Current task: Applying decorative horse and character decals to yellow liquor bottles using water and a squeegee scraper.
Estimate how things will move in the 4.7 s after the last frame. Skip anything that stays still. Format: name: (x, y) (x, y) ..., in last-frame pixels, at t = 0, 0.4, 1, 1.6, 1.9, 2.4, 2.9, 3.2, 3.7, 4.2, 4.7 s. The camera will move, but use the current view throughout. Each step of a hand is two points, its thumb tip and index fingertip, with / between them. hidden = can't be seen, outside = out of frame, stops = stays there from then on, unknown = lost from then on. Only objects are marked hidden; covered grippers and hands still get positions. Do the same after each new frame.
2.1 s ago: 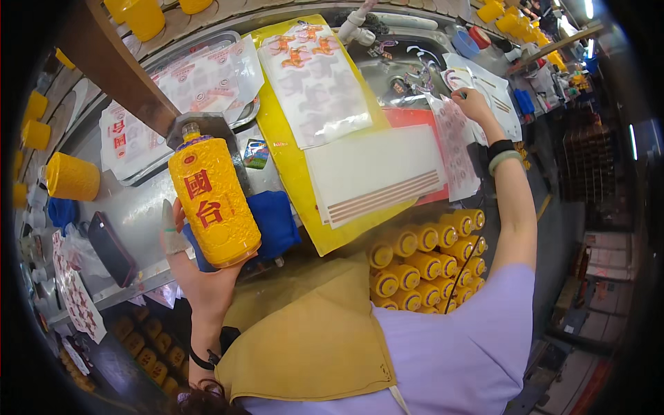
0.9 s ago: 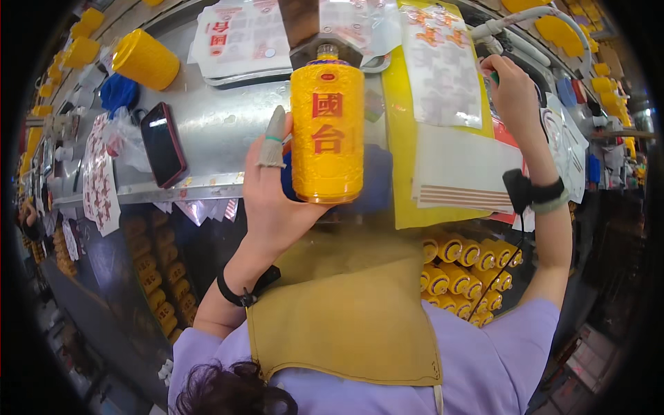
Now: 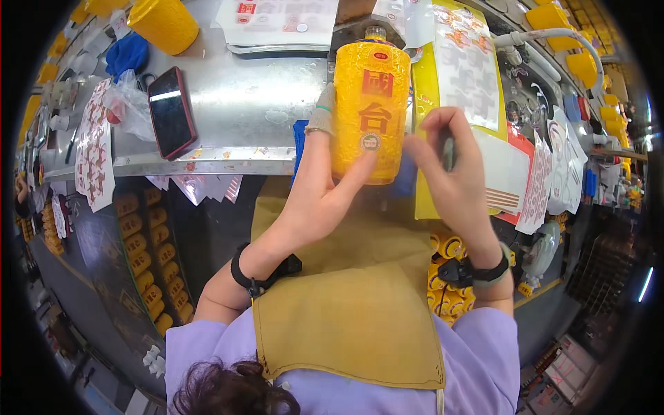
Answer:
green and black squeegee scraper: (448, 151) (429, 171) (430, 176) (429, 176) (429, 176) (430, 176) (430, 175) (430, 175) (372, 139) (406, 189) (402, 197)
left hand: (371, 157)/(345, 100) (364, 169)/(334, 94) unknown
right hand: (406, 143)/(423, 128) (386, 167)/(402, 155) (390, 169)/(404, 155) stops

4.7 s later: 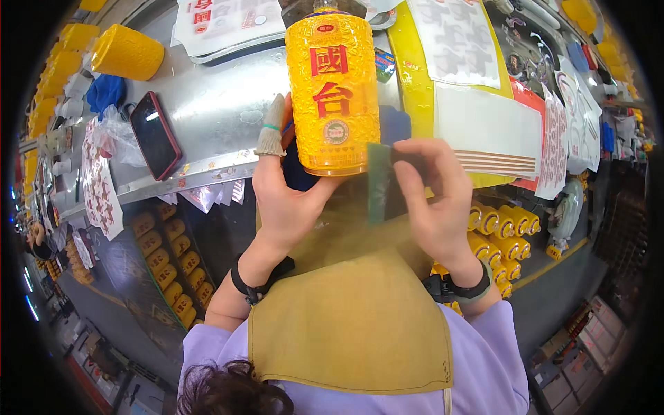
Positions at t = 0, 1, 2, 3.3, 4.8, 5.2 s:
green and black squeegee scraper: (392, 182) (402, 151) (403, 151) (402, 150) (409, 154) (401, 156)
left hand: (349, 170)/(285, 101) (339, 150)/(294, 85) (339, 153)/(298, 88) stops
right hand: (399, 165)/(401, 149) (354, 152)/(379, 144) (352, 151)/(381, 142) (358, 146)/(382, 138) (371, 164)/(383, 142) (371, 155)/(384, 137)

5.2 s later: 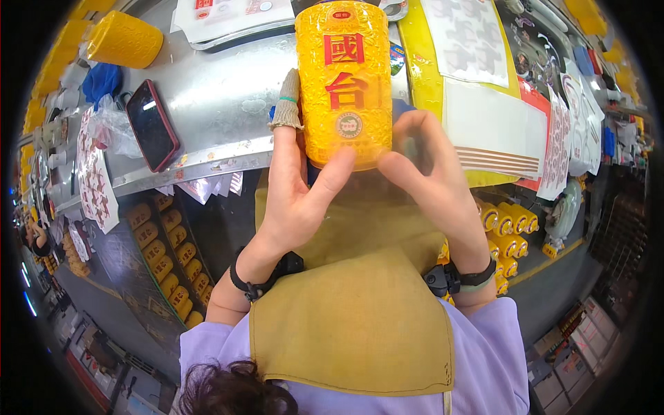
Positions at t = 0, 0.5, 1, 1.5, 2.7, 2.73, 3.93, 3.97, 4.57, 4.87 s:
green and black squeegee scraper: (413, 153) (410, 177) (413, 179) (421, 161) (418, 178) (420, 173) (408, 178) (408, 178) (404, 177) (438, 121)
left hand: (351, 151)/(305, 81) (356, 154)/(311, 78) (347, 143)/(299, 75) (350, 146)/(297, 75) (337, 144)/(304, 76) (339, 145)/(304, 76) (346, 157)/(302, 93) (349, 157)/(306, 94) (339, 155)/(303, 90) (343, 157)/(292, 91)
right hand: (382, 150)/(394, 132) (408, 153)/(413, 141) (382, 152)/(401, 139) (391, 147)/(412, 133) (392, 134)/(402, 130) (409, 127)/(408, 125) (414, 161)/(420, 141) (412, 161)/(420, 142) (409, 159)/(415, 143) (444, 123)/(436, 84)

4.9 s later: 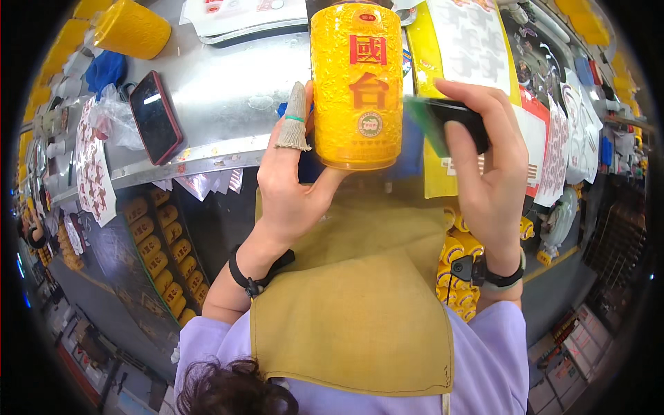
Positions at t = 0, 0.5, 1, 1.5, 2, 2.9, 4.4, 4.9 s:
green and black squeegee scraper: (446, 124) (360, 203) (406, 45) (373, 192) (463, 151) (429, 143) (423, 144) (432, 140)
left hand: (349, 157)/(305, 89) (353, 157)/(315, 90) (352, 161)/(303, 91) (340, 165)/(308, 96) (372, 170)/(371, 132) (369, 145)/(324, 68) (363, 138)/(328, 77) (362, 161)/(310, 81)
right hand: (451, 127)/(446, 89) (395, 227)/(367, 209) (412, 56)/(409, 30) (389, 220)/(377, 228) (451, 154)/(487, 138) (384, 140)/(404, 121) (377, 146)/(400, 130) (402, 133)/(405, 128)

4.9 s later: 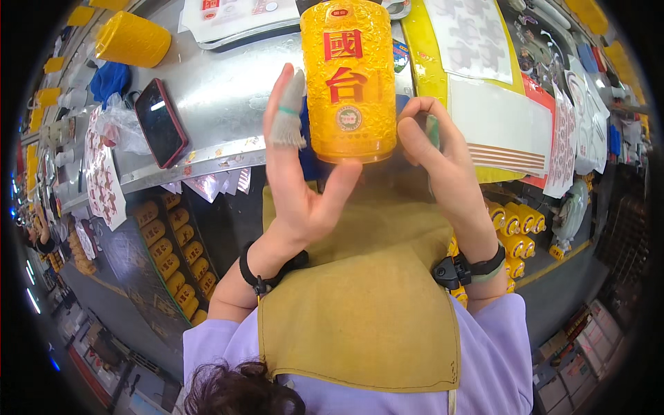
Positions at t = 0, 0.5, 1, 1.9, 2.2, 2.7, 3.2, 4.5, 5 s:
green and black squeegee scraper: (430, 131) (428, 130) (427, 107) (455, 127) (449, 126) (406, 129) (435, 147) (406, 110) (384, 100)
left hand: (356, 155)/(299, 79) (373, 175)/(359, 136) (337, 154)/(300, 108) (360, 139)/(300, 67) (356, 142)/(296, 71) (328, 139)/(293, 74) (342, 150)/(352, 127) (340, 148)/(340, 126) (354, 148)/(300, 90)
right hand: (397, 126)/(402, 120) (395, 125)/(397, 121) (420, 110)/(427, 67) (454, 133)/(477, 118) (445, 132)/(466, 112) (430, 142)/(433, 130) (443, 150)/(449, 145) (426, 128)/(427, 114) (389, 162)/(368, 143)

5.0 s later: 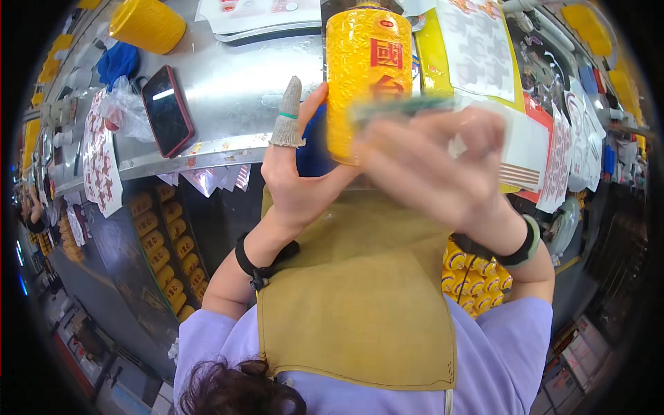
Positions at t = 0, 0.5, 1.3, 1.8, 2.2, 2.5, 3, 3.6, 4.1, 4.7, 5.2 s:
green and black squeegee scraper: (399, 108) (349, 186) (479, 119) (433, 89) (425, 81) (392, 56) outside (356, 62) (393, 61) (418, 164) (438, 150)
left hand: (363, 152)/(318, 91) (365, 155)/(320, 93) (382, 165)/(389, 94) (372, 166)/(380, 107) (364, 152)/(316, 72) (364, 149)/(316, 69) (375, 152)/(324, 68) (374, 158)/(301, 69) (372, 153)/(311, 72) (347, 160)/(348, 140) (389, 188)/(364, 118)
right hand: (399, 166)/(383, 146) (372, 225)/(351, 212) (461, 133)/(502, 110) (428, 95)/(438, 68) (424, 85)/(429, 64) (416, 89)/(405, 67) (404, 11)/outside (370, 68)/(364, 37) (401, 109)/(379, 88) (427, 146)/(432, 133) (454, 131)/(455, 120)

